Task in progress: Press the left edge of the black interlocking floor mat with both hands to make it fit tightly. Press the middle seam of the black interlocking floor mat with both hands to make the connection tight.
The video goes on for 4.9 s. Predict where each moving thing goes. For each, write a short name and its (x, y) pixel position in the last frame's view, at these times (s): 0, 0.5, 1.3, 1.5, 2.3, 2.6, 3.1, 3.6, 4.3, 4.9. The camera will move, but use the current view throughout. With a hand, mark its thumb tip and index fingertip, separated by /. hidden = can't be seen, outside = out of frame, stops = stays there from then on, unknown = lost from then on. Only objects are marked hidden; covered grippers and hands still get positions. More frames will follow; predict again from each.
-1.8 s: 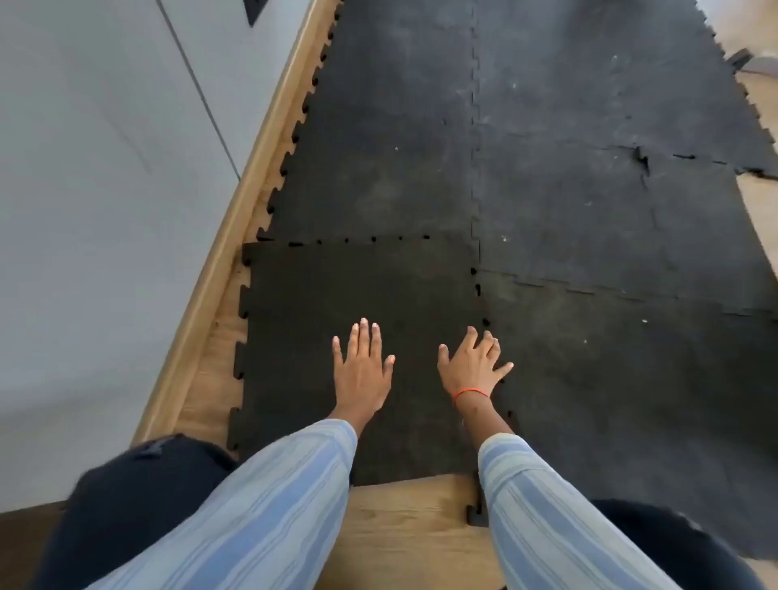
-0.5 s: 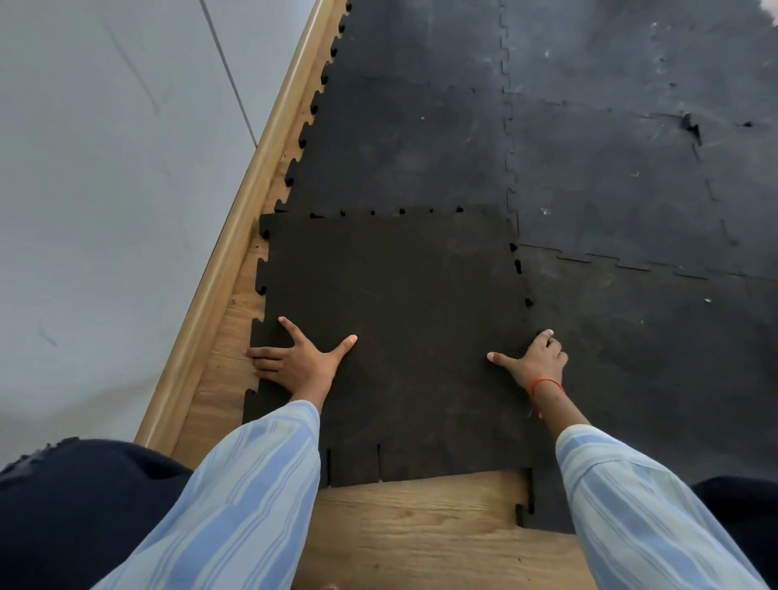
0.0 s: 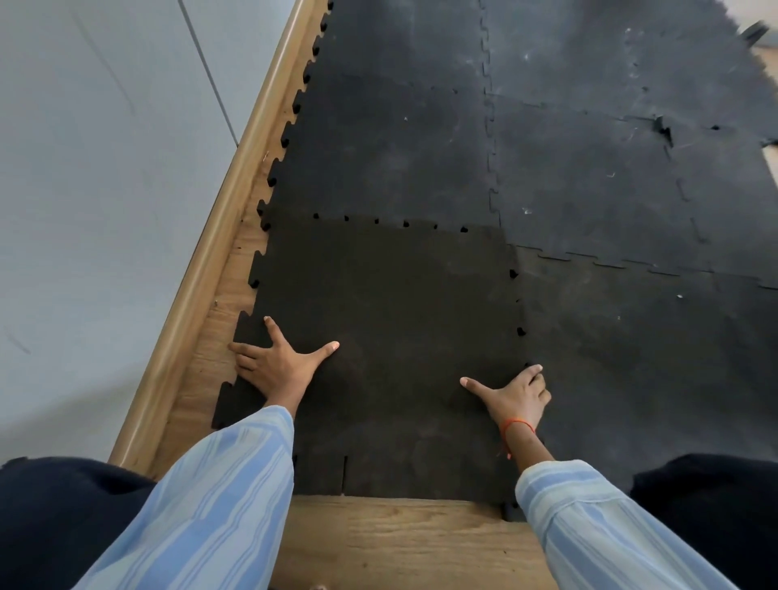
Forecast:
black interlocking floor mat tile: (383, 347) (375, 354) (375, 353) (371, 353) (370, 352) (370, 353) (369, 353) (367, 351) stops
left hand: (337, 342)/(265, 317) (320, 354)/(250, 327) (317, 356)/(246, 328) (313, 354)/(242, 328) (321, 351)/(248, 326) (319, 353)/(248, 326) (366, 346)/(292, 325) (410, 357)/(343, 322) (405, 359)/(345, 323) (418, 369)/(359, 326)
right hand: (463, 378)/(542, 368) (449, 386)/(529, 382) (445, 376)/(511, 368) (444, 376)/(508, 369) (455, 389)/(522, 385) (456, 390)/(523, 383) (461, 402)/(513, 388) (462, 399)/(524, 393) (453, 414)/(503, 401) (452, 445)/(508, 429)

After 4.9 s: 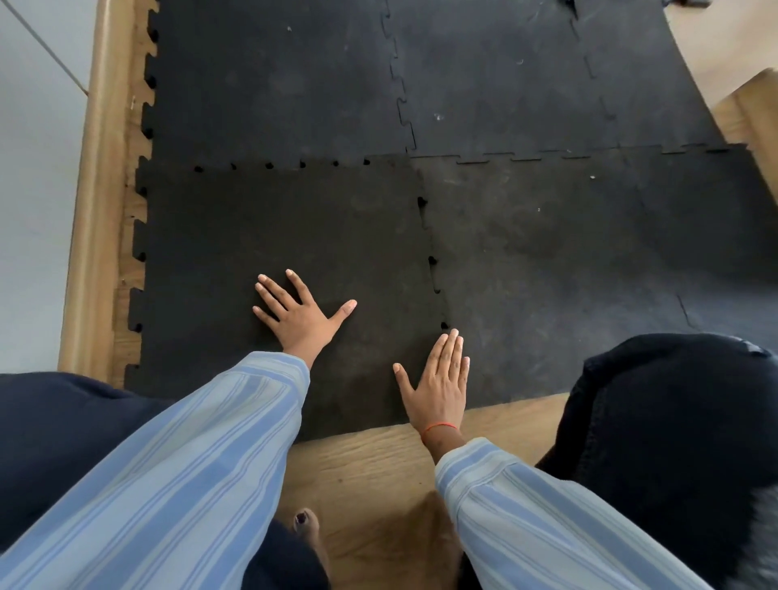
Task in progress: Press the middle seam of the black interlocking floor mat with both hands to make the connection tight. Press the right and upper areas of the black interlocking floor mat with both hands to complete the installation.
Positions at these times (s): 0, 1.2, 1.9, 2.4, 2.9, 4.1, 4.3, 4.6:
black interlocking floor mat tile: (287, 292) (287, 287) (288, 287) (289, 289) (295, 293) (301, 297) (304, 293) (305, 291)
left hand: (354, 301)/(287, 272) (370, 292)/(292, 271) (371, 290)/(292, 271) (370, 290)/(292, 271) (368, 288)/(293, 267) (349, 225)/(310, 181) (353, 221)/(314, 166) (354, 220)/(315, 168)
right hand: (398, 362)/(447, 335) (406, 418)/(453, 355) (400, 342)/(453, 318) (394, 324)/(447, 304) (396, 255)/(427, 229) (379, 190)/(398, 164) (383, 193)/(388, 165) (373, 177)/(385, 154)

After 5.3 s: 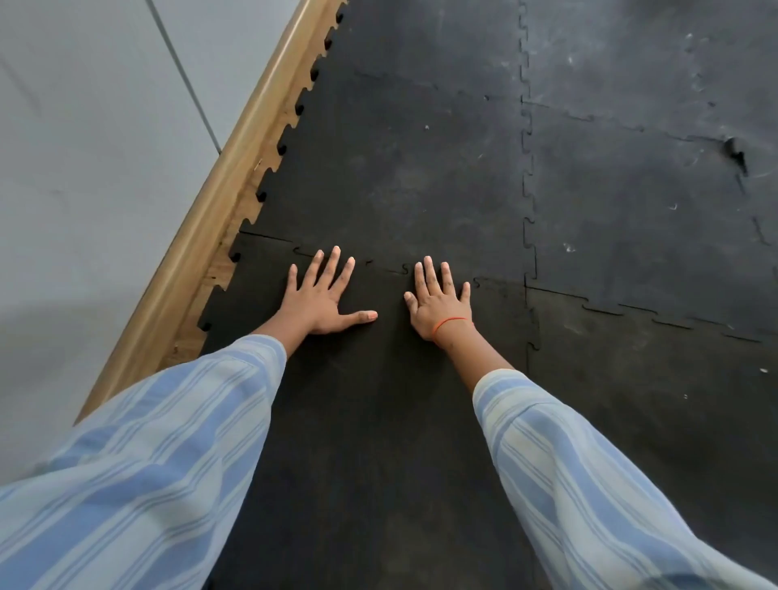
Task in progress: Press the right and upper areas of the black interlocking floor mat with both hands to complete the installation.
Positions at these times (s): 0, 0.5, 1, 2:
left hand: (376, 313)/(350, 257) (330, 307)/(296, 253) (331, 304)/(295, 243) (413, 369)/(387, 318)
right hand: (408, 292)/(419, 265) (368, 300)/(374, 264) (344, 302)/(360, 263) (476, 361)/(514, 346)

